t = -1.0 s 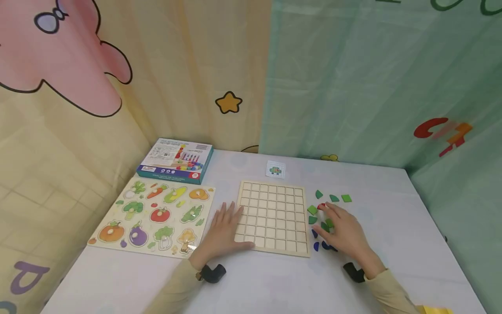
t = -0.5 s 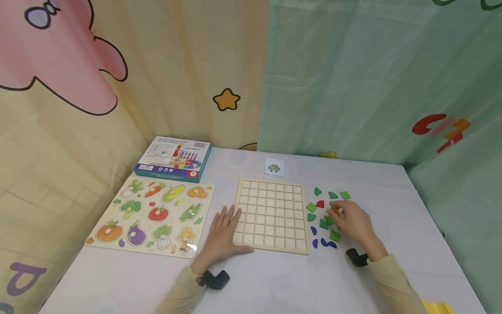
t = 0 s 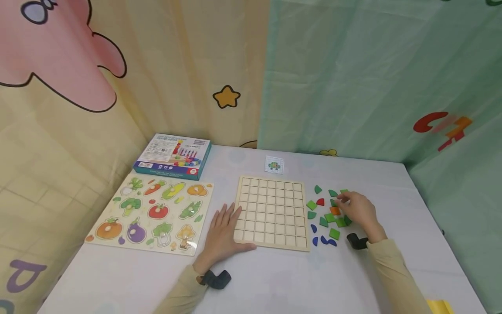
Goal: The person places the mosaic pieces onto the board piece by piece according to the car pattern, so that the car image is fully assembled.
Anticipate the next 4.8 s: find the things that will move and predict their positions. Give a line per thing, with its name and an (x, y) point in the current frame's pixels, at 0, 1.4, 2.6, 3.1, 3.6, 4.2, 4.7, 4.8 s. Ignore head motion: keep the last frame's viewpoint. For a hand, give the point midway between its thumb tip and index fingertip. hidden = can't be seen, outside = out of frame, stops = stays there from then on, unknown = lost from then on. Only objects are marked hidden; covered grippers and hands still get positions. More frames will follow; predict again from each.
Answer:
dark green quarter-circle tile: (333, 202) (330, 201) (271, 195) (262, 198) stops
right hand: (337, 203) (330, 201) (272, 195) (262, 198) (262, 198) (262, 199) (268, 198) (273, 197)

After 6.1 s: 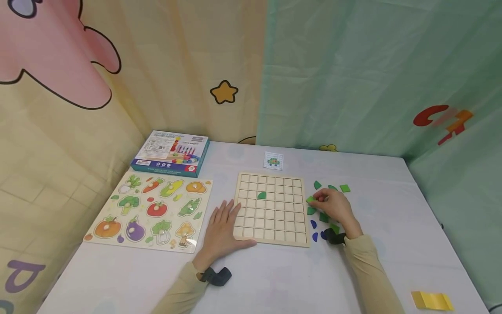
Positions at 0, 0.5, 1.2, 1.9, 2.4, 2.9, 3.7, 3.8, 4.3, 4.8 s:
light green square tile: (311, 200) (312, 200) (313, 201) (306, 192) (281, 194) (272, 195) stops
right hand: (312, 202) (313, 201) (313, 203) (304, 195) (281, 196) (272, 196) stops

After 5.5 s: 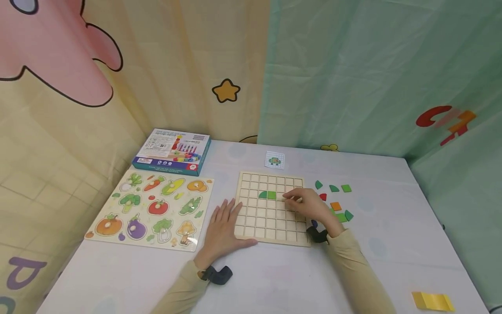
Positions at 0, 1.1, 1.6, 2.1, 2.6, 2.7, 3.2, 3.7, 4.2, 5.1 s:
dark green quarter-circle tile: (334, 188) (333, 188) (333, 191) (320, 189) (291, 192) (286, 194) (280, 195) stops
right hand: (284, 200) (333, 190) (333, 194) (320, 192) (290, 194) (286, 194) (279, 195) (280, 196) (281, 198) (332, 213)

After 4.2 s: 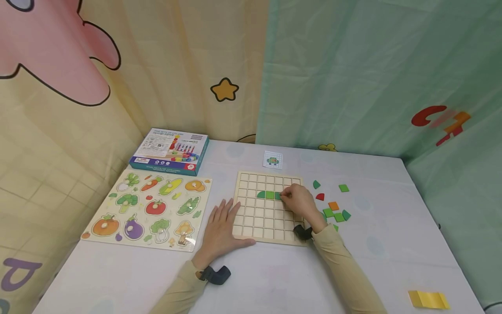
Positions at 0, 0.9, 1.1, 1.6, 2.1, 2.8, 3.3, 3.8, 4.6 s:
dark green quarter-circle tile: (346, 215) hidden hidden (347, 213) (346, 214) (350, 221) (349, 224) (312, 204) (255, 202)
right hand: (280, 198) (330, 212) (329, 217) (345, 214) (346, 215) (353, 224) (353, 227) (313, 208) (254, 202)

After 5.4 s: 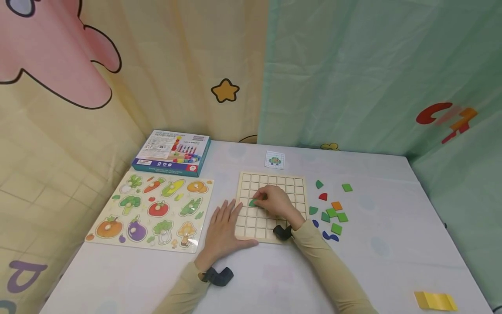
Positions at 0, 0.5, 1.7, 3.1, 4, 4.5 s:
light green square tile: (331, 213) (331, 213) hidden (333, 211) (323, 205) (291, 202)
right hand: (252, 202) (252, 202) (312, 202) (331, 214) (320, 208) (290, 205)

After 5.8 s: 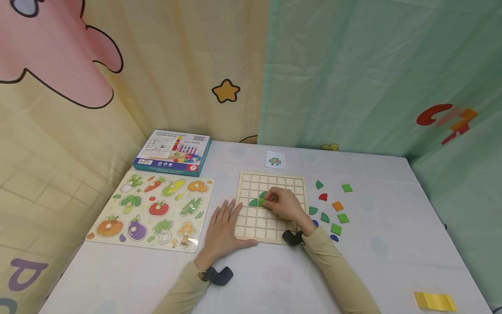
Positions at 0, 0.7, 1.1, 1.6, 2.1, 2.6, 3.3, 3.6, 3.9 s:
right hand: (263, 203) (263, 202) (263, 202) (263, 203) (264, 204) (295, 195) (336, 205) (337, 207) (340, 209)

